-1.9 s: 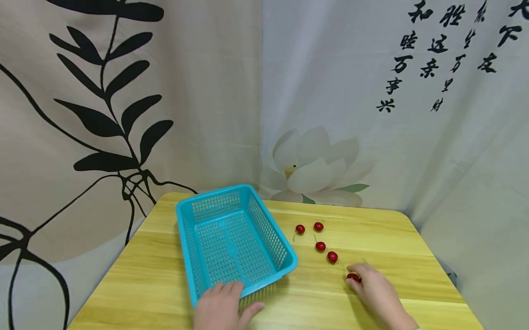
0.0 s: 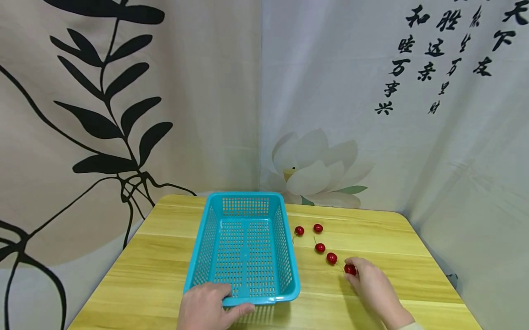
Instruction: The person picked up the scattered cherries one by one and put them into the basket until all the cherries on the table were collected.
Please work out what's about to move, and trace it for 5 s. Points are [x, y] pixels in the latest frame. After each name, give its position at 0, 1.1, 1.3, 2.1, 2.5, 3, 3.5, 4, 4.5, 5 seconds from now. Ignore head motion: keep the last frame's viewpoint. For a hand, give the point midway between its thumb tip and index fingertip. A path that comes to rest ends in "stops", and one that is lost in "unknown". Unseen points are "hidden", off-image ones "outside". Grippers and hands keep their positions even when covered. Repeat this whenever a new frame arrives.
red cherry: [350, 269] [325, 250] [315, 249] [266, 266] [266, 276] [266, 278] [265, 278] [263, 282] [261, 277] [261, 277]
left hand: [236, 308] [236, 308] [236, 308] [235, 308] [235, 308] [235, 308] [235, 308] [235, 307] [233, 301] [231, 298]
right hand: [342, 268] [319, 249] [309, 249] [259, 267] [258, 277] [262, 283] [260, 283] [260, 281] [254, 261] [345, 254]

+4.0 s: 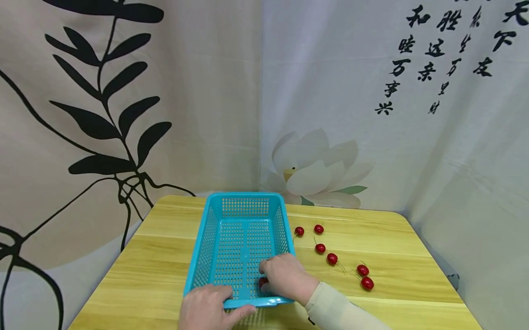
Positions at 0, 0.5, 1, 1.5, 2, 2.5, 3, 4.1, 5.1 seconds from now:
red cherry: [367, 284] [367, 284] [367, 284] [366, 283] [366, 285] [365, 285] [365, 281] [300, 237] [267, 257]
left hand: [236, 310] [234, 304] stops
right hand: [260, 283] [255, 262] [346, 254] [359, 280] [355, 285] [353, 287] [354, 281] [290, 239] [260, 260]

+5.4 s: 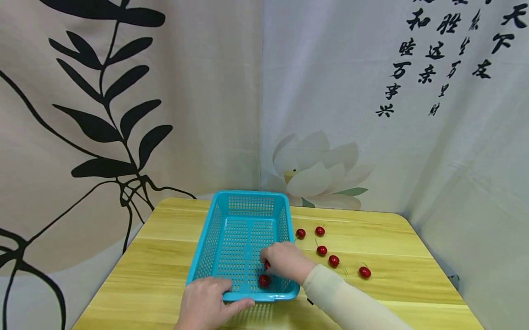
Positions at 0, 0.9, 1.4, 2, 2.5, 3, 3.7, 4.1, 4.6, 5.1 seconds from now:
red cherry: [268, 264] [269, 272] hidden hidden [275, 272] stops
right hand: [261, 268] [267, 273] [270, 270] [265, 267] [282, 247] [357, 242] [359, 272] [358, 276] [356, 276] [354, 266]

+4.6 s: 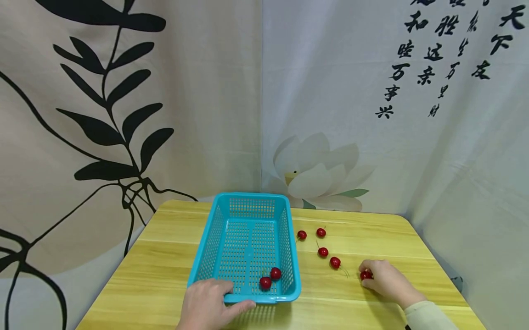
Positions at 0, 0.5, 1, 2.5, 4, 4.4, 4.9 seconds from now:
red cherry: [366, 274] [363, 266] [344, 252] [281, 255] [273, 273] [272, 282] [270, 285]
right hand: [357, 278] [355, 267] [335, 254] [274, 256] [266, 277] [266, 286] [266, 289]

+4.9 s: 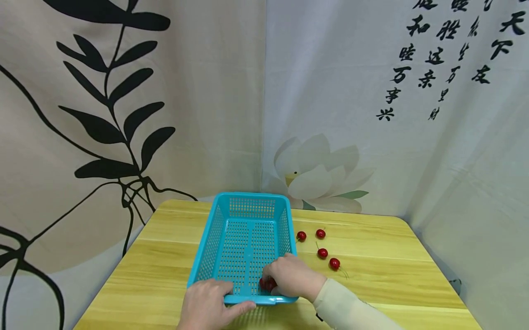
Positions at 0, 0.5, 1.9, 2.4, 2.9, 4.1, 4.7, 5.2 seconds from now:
red cherry: [334, 263] [334, 263] [334, 263] [334, 263] hidden [345, 260] [341, 260] [350, 250]
right hand: [266, 289] [265, 289] [313, 244] [330, 252] [329, 256] [336, 260] [338, 255] [347, 247]

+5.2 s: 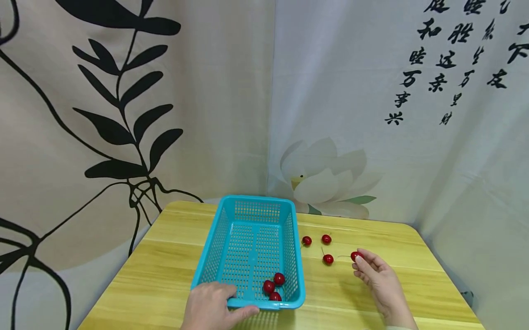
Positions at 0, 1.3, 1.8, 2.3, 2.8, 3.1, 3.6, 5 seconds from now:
red cherry: [355, 257] [357, 252] [351, 244] [330, 231] [306, 228] [286, 238] [263, 272] [258, 289]
right hand: [353, 254] [355, 251] [348, 244] [327, 231] [302, 229] [281, 238] [257, 273] [307, 232]

